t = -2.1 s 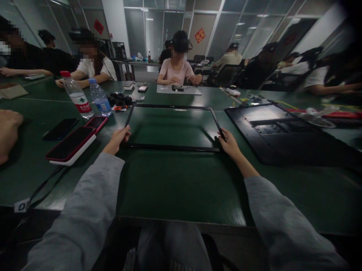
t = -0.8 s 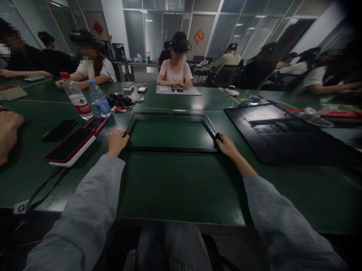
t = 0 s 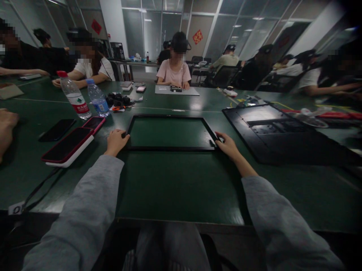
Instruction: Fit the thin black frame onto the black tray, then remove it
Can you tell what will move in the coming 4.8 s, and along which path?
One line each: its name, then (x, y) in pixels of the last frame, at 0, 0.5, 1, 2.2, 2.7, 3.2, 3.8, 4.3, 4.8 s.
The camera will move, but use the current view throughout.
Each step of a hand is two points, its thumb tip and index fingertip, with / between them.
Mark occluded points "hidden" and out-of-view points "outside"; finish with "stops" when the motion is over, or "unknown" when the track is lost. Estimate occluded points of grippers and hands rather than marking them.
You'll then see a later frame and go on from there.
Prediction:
thin black rectangular frame: (170, 132) (171, 132) (170, 132) (171, 94) (167, 72) (174, 84) (177, 118) (173, 121) (171, 124)
black plastic tray: (280, 134) (280, 134) (280, 134) (281, 134) (263, 128) (193, 119) (172, 125) stops
left hand: (128, 135)/(127, 133) (131, 135)/(129, 133) (144, 146)/(140, 133) (137, 129)/(133, 129) (133, 124)/(129, 127) (135, 128)/(130, 127) (141, 136)/(136, 133) (140, 141)/(135, 138) (135, 132)/(132, 130)
right hand: (215, 141)/(213, 133) (218, 141)/(214, 134) (215, 139)/(214, 134) (304, 154)/(327, 166) (251, 148)/(281, 152) (211, 137)/(223, 127) (228, 127)/(222, 124) (216, 137)/(220, 126) (214, 138)/(216, 129)

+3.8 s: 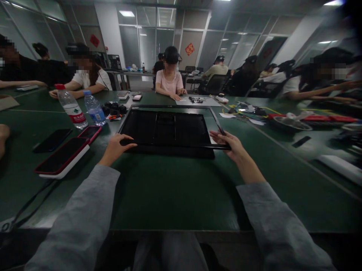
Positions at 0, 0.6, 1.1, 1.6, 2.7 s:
thin black rectangular frame: (171, 125) (168, 128) (166, 131) (167, 131) (167, 136)
left hand: (136, 144)/(131, 141) (136, 148)/(131, 145) (131, 140)/(128, 138) (128, 141)/(123, 138) (123, 138)/(120, 140)
right hand: (219, 133)/(214, 130) (209, 142)/(212, 132) (208, 143)/(209, 134) (215, 140)/(215, 136) (214, 137)/(213, 140)

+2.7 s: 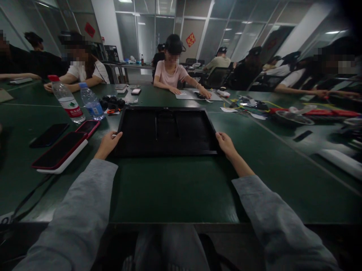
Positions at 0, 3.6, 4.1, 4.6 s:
thin black rectangular frame: (167, 131) (269, 130) (239, 118) (205, 105)
black plastic tray: (167, 132) (255, 127) stops
left hand: (122, 133)/(119, 135) (114, 134)/(105, 140) (113, 133)/(105, 140) (121, 129)/(117, 130)
right hand: (215, 131)/(214, 134) (289, 147)/(320, 165) unknown

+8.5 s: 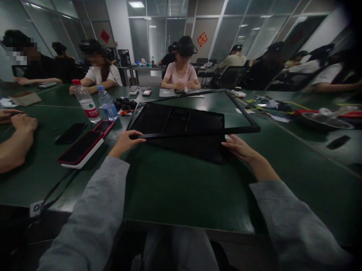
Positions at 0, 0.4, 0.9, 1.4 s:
thin black rectangular frame: (189, 114) (182, 124) (179, 127) (178, 128)
left hand: (146, 140)/(143, 137) (148, 143)/(145, 139) (150, 149)/(146, 146) (140, 134)/(134, 128)
right hand: (222, 142)/(221, 134) (238, 127)/(233, 125) (226, 136)/(228, 127) (225, 138)/(227, 128)

